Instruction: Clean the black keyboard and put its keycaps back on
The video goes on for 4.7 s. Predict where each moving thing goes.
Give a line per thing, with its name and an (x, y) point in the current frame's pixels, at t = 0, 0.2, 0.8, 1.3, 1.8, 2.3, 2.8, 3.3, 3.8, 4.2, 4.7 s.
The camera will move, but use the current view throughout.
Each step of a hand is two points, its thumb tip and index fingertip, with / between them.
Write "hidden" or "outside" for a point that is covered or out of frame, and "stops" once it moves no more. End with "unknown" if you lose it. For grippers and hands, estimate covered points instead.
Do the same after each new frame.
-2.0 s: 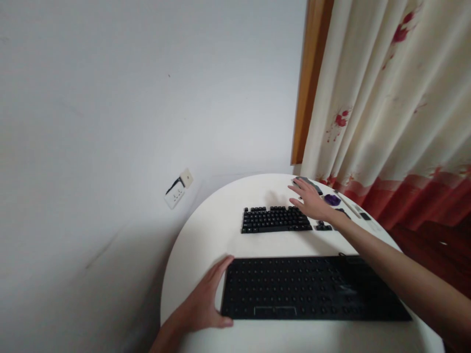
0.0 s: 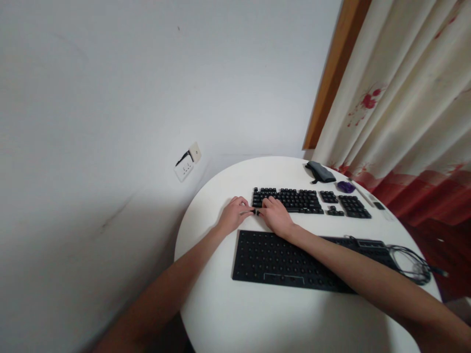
black keycap: (252, 211) (251, 213) (247, 213) (237, 264) (239, 271) stops
black keycap: (258, 212) (258, 217) (264, 236) (255, 260) (251, 268) (249, 272) stops
left hand: (253, 213)/(255, 210) (252, 214)/(253, 213) (247, 217)/(247, 214) (234, 269)/(240, 263) (238, 274)/(243, 269) (237, 279)/(244, 277) (237, 278)/(243, 275) (237, 281)/(243, 274) (236, 281)/(243, 274) (227, 280)/(243, 270) (227, 279)/(245, 272)
right hand: (260, 214)/(261, 216) (258, 218)/(260, 219) (266, 239)/(264, 238) (257, 263)/(254, 262) (253, 271)/(249, 270) (247, 276)/(245, 276) (246, 279)/(246, 283) (249, 280)/(249, 281) (253, 283)/(251, 284) (258, 278)/(247, 275) (257, 279)/(247, 280)

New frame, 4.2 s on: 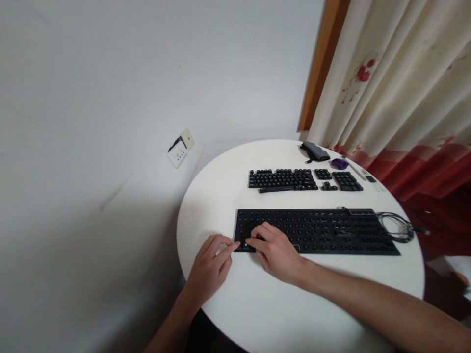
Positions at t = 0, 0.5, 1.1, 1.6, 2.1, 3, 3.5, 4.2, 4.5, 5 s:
black keycap: (261, 190) (261, 190) (261, 190) (261, 190) (261, 190) (260, 194) (259, 195) (259, 200) (255, 226) (255, 243)
black spacebar keycap: (277, 189) (277, 189) (277, 189) (277, 189) (277, 189) (276, 193) (287, 195) (297, 204) stops
left hand: (227, 252)/(242, 242) (227, 251)/(244, 244) (223, 243)/(235, 238) (253, 172)/(257, 171) (261, 186)/(262, 184) (262, 194)/(263, 195) (260, 197)/(261, 197) (259, 201)/(257, 200) (256, 227)/(255, 226) (254, 244)/(256, 243)
right hand: (256, 248)/(246, 246) (255, 249)/(246, 250) (256, 248)/(246, 245) (283, 209)/(273, 209) (285, 205)/(275, 203) (279, 191)/(279, 195) (289, 197)/(285, 195) (301, 206)/(298, 203) stops

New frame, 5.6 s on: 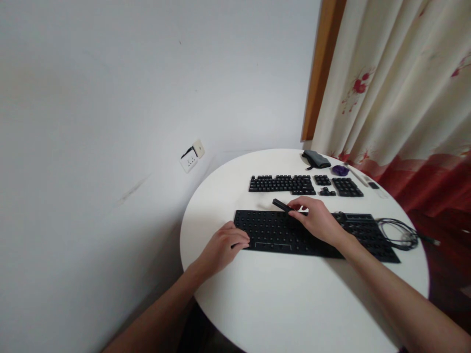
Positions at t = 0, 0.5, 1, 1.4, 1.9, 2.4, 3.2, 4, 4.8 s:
black spacebar keycap: (288, 209) (284, 211) (277, 226) (272, 242) (270, 245) (268, 246) (269, 249) (268, 245) (274, 244)
left hand: (249, 244)/(251, 248) (247, 244)/(251, 247) (244, 240)/(251, 236) (266, 237)/(271, 232) (264, 239)/(267, 236) (263, 241)/(266, 238) (261, 245)/(266, 242) (258, 232)/(263, 231) (259, 238)/(266, 234)
right hand: (290, 211)/(288, 208) (287, 215)/(285, 212) (282, 228)/(281, 230) (277, 241)/(275, 243) (283, 242)/(277, 242) (281, 243)/(278, 245) (282, 247)/(280, 247) (286, 237)/(288, 237) (288, 246)/(293, 241)

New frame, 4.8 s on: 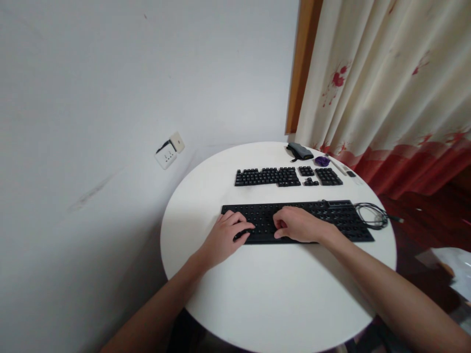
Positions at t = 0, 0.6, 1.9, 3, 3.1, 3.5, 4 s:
left hand: (247, 233)/(254, 228) (239, 230)/(248, 241) (245, 228)/(247, 209) (271, 183)/(273, 181) (275, 182)/(277, 179) (280, 187)/(281, 184) (277, 191)/(277, 192)
right hand: (276, 237)/(281, 233) (274, 237)/(280, 234) (277, 237)/(282, 229) (295, 181)/(292, 180) (294, 183)/(291, 180) (289, 186)/(286, 184) (289, 191)/(286, 192)

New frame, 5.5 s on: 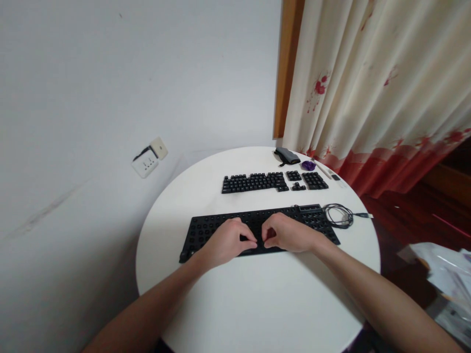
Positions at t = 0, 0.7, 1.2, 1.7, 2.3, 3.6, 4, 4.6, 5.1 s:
left hand: (258, 245)/(259, 246) (258, 251)/(258, 250) (258, 251)/(257, 250) (259, 250)/(256, 253) (258, 250)/(255, 252) (257, 214)/(260, 213) (278, 190)/(279, 187) (282, 193)/(282, 193) (284, 200)/(284, 198)
right hand: (265, 246)/(265, 248) (266, 247)/(263, 246) (267, 247)/(263, 248) (267, 247)/(263, 247) (265, 246)/(264, 247) (284, 196)/(284, 197) (291, 190)/(287, 186) (291, 192)/(288, 193) (290, 196)/(288, 196)

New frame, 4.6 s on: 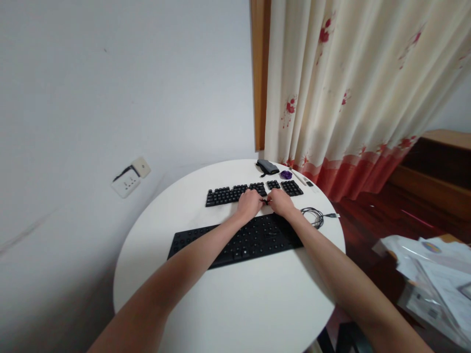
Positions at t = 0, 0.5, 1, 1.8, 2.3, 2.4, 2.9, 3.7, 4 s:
black keycap: (263, 200) (262, 206) (254, 246) (254, 251) stops
black keycap: (267, 201) (268, 205) (268, 205) (257, 221) (260, 249) stops
left hand: (262, 202)/(263, 202) (263, 209)/(264, 207) (254, 249)/(257, 246) (254, 253)/(256, 252) (255, 254)/(256, 252) (255, 254)/(256, 252) (254, 254)/(254, 255) (255, 254)/(255, 257) (258, 255)/(257, 258)
right hand: (270, 201)/(268, 202) (270, 205)/(269, 205) (270, 205)/(269, 205) (260, 222)/(258, 221) (263, 250)/(260, 251) (264, 250)/(258, 252) (264, 254)/(258, 254) (269, 255)/(259, 250) (268, 257)/(260, 254)

